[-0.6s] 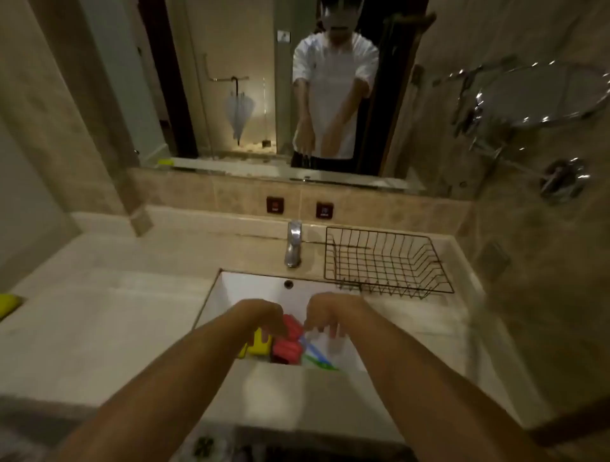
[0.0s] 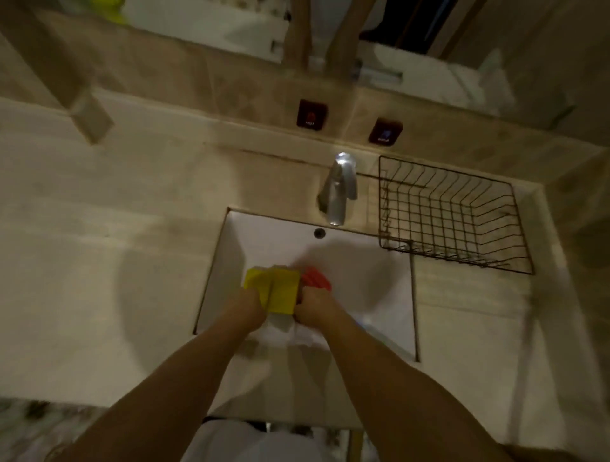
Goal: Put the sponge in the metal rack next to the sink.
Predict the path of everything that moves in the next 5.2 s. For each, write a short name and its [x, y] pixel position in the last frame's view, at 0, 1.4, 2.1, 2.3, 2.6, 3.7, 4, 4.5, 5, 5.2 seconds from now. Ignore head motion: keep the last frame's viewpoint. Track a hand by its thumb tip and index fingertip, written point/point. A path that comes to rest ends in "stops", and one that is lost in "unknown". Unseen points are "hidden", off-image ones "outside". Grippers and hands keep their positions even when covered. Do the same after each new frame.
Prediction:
yellow and green sponge: [258, 284] [293, 288] [397, 227] [415, 219] [411, 204] [401, 201] [391, 214] stops
yellow and green sponge: [283, 291] [314, 285] [452, 223] [464, 221] [466, 215] [446, 200] [419, 193] [406, 191] [404, 194] [402, 194]
left hand: [261, 307]/[256, 300] [303, 281]/[296, 282] [424, 218]/[402, 221] [447, 207]/[420, 207] [441, 200]/[408, 188] [417, 196]/[409, 182] [390, 208]/[378, 204] [392, 205]/[383, 208] stops
right hand: [298, 310]/[300, 301] [312, 282]/[310, 272] [447, 219]/[438, 215] [459, 216]/[451, 213] [461, 211]/[454, 211] [445, 196]/[443, 194] [411, 182]/[420, 184] [392, 191]/[415, 183] [391, 191]/[410, 187] [399, 188]/[407, 191]

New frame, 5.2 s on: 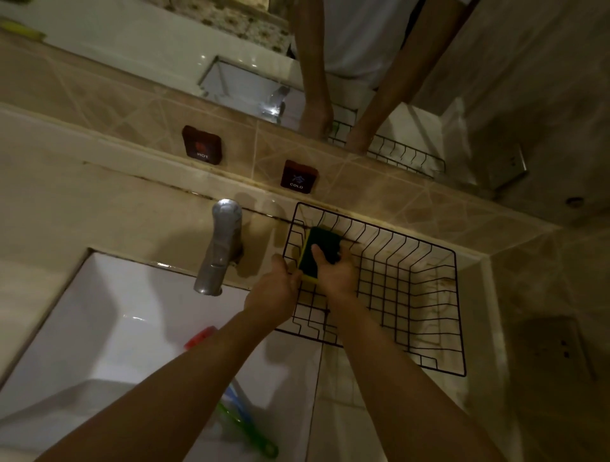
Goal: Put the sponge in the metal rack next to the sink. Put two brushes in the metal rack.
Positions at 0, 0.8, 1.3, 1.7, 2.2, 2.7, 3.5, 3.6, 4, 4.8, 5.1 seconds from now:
red sponge brush with green handle: [227, 412] [227, 412] [214, 403] [220, 396] [223, 370] [354, 255] [339, 296] [336, 297] [337, 291] stops
red sponge brush with blue handle: [225, 383] [225, 383] [219, 378] [225, 374] [264, 351] [421, 284] [386, 281] [381, 283] [363, 295] stops
left hand: [299, 268]/[289, 269] [212, 383]/[217, 399] [234, 410]/[240, 401] [232, 409]/[234, 399] [225, 380]/[234, 378] [352, 268]/[366, 267] [332, 299]/[332, 299] [330, 302]/[329, 299] [337, 294]/[334, 292] [339, 297]/[340, 294] [339, 289]/[337, 293]
right hand: [314, 245]/[331, 247] [242, 391]/[239, 396] [234, 407]/[236, 397] [226, 409]/[229, 401] [262, 387]/[258, 387] [398, 316]/[396, 309] [377, 301]/[374, 298] [373, 305]/[369, 303] [358, 317]/[358, 315] [357, 314]/[354, 313] [361, 317]/[357, 317]

